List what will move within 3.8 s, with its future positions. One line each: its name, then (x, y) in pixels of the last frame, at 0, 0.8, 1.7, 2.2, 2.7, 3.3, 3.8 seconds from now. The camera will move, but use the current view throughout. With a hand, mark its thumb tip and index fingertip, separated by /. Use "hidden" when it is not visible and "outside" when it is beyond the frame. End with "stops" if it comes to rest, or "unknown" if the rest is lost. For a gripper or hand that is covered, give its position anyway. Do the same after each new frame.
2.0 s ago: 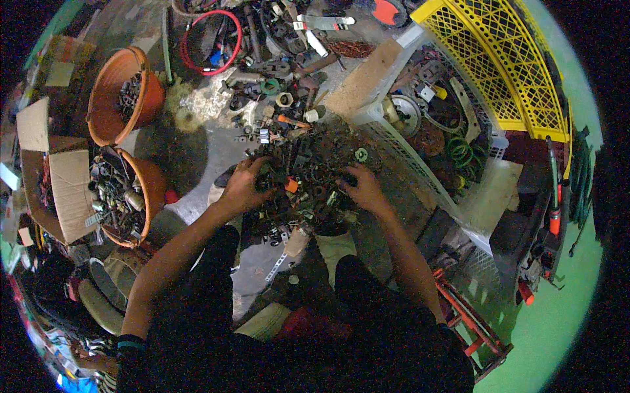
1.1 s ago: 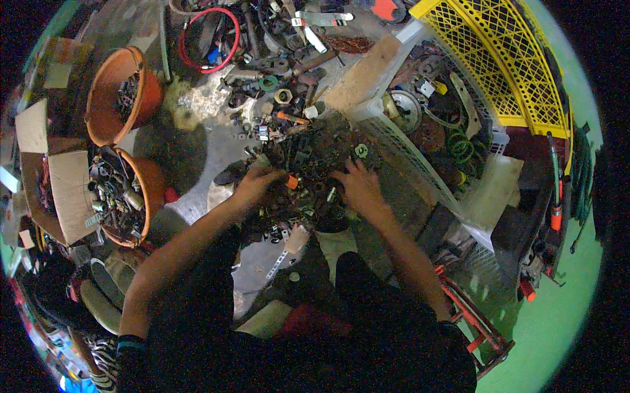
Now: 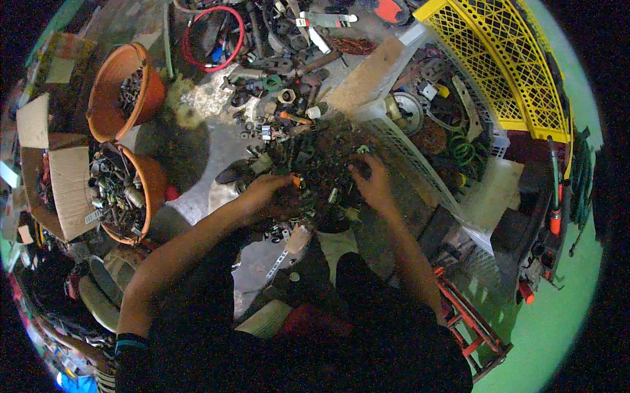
right hand: (347, 172)/(353, 161) (343, 167)/(352, 157) (337, 179)/(346, 168) (345, 168)/(353, 164) (342, 168)/(346, 157) (341, 186)/(342, 172) (321, 184)/(326, 172)

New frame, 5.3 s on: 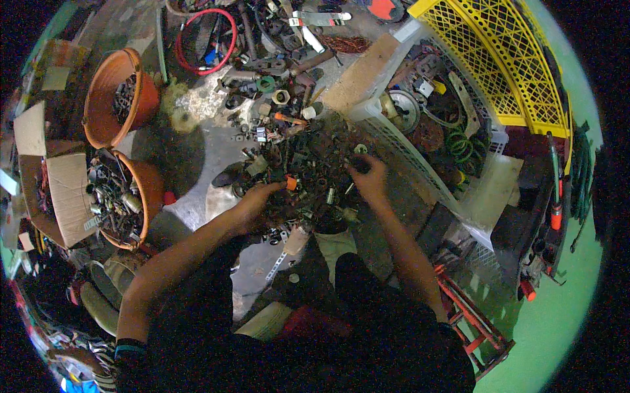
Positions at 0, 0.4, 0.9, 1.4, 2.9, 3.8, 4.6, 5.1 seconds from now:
right hand: (345, 167)/(352, 158) (328, 173)/(334, 162) (327, 178)/(332, 168) (373, 152)/(378, 144) (339, 150)/(346, 139) (346, 143)/(342, 128) (318, 177)/(317, 161) (325, 179)/(316, 161)

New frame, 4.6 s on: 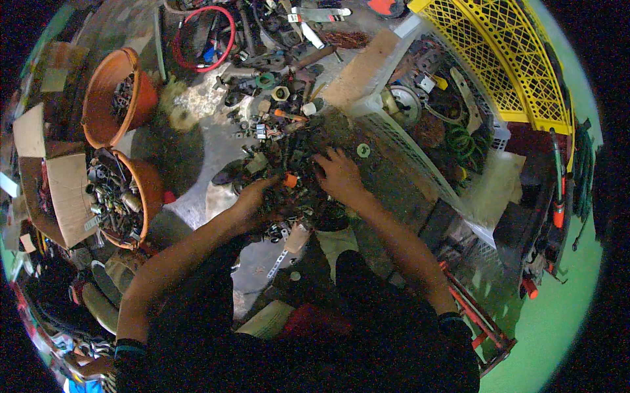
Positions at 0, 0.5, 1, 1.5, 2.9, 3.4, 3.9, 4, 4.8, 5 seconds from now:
handful of rusty bolts and nuts: (276, 201) (274, 202) (276, 202) (259, 182) (124, 122) hidden hidden hidden hidden hidden
left hand: (276, 176)/(289, 182) (278, 177)/(289, 185) (280, 180)/(293, 186) (255, 159)/(272, 171) (112, 122)/(126, 108) (216, 130)/(236, 129) (259, 157)/(271, 161) (269, 163)/(283, 170) (275, 174)/(280, 184) (273, 175)/(279, 183)
right hand: (318, 174)/(317, 157) (325, 176)/(316, 158) (318, 171)/(325, 159) (298, 230)/(292, 218) (358, 172)/(365, 158) (349, 183)/(360, 160) (348, 166)/(356, 161) (340, 174)/(347, 166) (360, 179)/(357, 160) (359, 179)/(359, 160)

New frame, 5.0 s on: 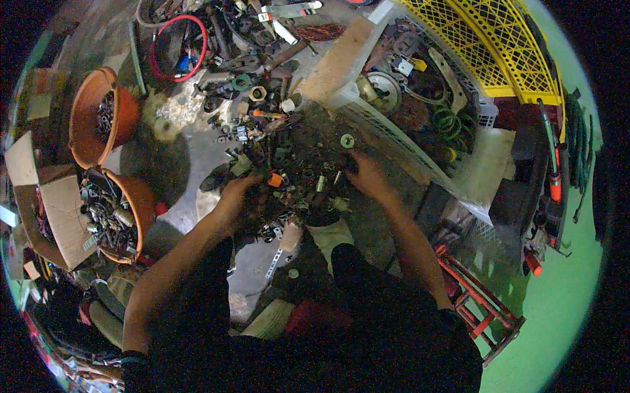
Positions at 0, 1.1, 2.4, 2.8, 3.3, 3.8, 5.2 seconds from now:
right hand: (347, 170)/(346, 151) (349, 166)/(342, 153) (348, 152)/(352, 146) (351, 156)/(351, 151) (350, 163)/(354, 151) (343, 169)/(341, 150) (318, 173)/(324, 152)

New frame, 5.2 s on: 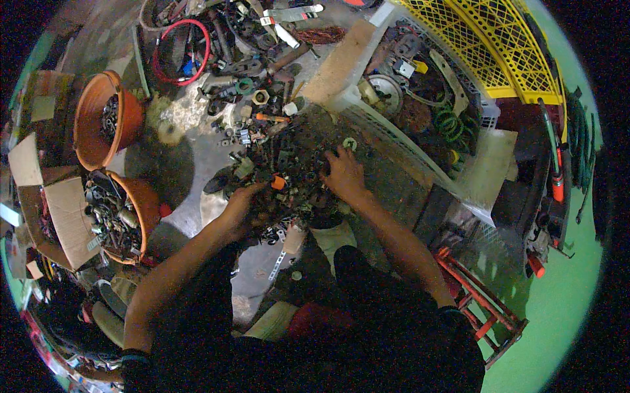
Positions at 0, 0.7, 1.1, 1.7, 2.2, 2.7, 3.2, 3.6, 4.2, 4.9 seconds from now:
handful of small dark metal fasteners: (262, 206) (269, 207) (266, 210) (266, 210) (268, 207) (261, 205) (260, 204) (264, 205) (138, 138) hidden
left hand: (264, 185)/(276, 188) (268, 182)/(286, 190) (271, 185)/(283, 192) (264, 185)/(279, 192) (268, 183)/(286, 190) (265, 182)/(274, 190) (261, 183)/(271, 190) (262, 184)/(273, 189) (126, 127)/(134, 120) (261, 176)/(265, 171)
right hand: (321, 175)/(327, 154) (296, 192)/(301, 176) (330, 150)/(337, 133) (335, 155)/(337, 142) (293, 197)/(294, 186) (312, 207)/(301, 183) (349, 146)/(355, 135) (324, 197)/(318, 179) (320, 179)/(319, 161) (289, 188)/(290, 174)

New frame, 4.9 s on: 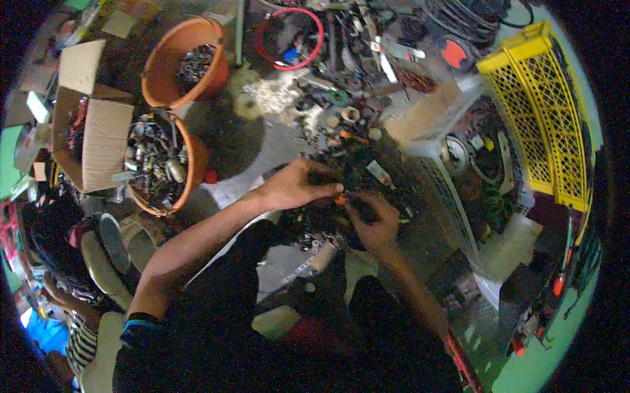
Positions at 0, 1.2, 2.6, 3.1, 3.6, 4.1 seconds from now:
left hand: (337, 187)/(337, 183) (237, 95)/(233, 83) (323, 211)/(338, 188) (334, 182)/(333, 175) (348, 201)/(346, 191) (312, 171)/(314, 156)
right hand: (350, 207)/(356, 195) (355, 204)/(355, 186) (377, 191)/(372, 178) (371, 196)/(374, 177) (350, 209)/(359, 189) (431, 204)/(433, 194)

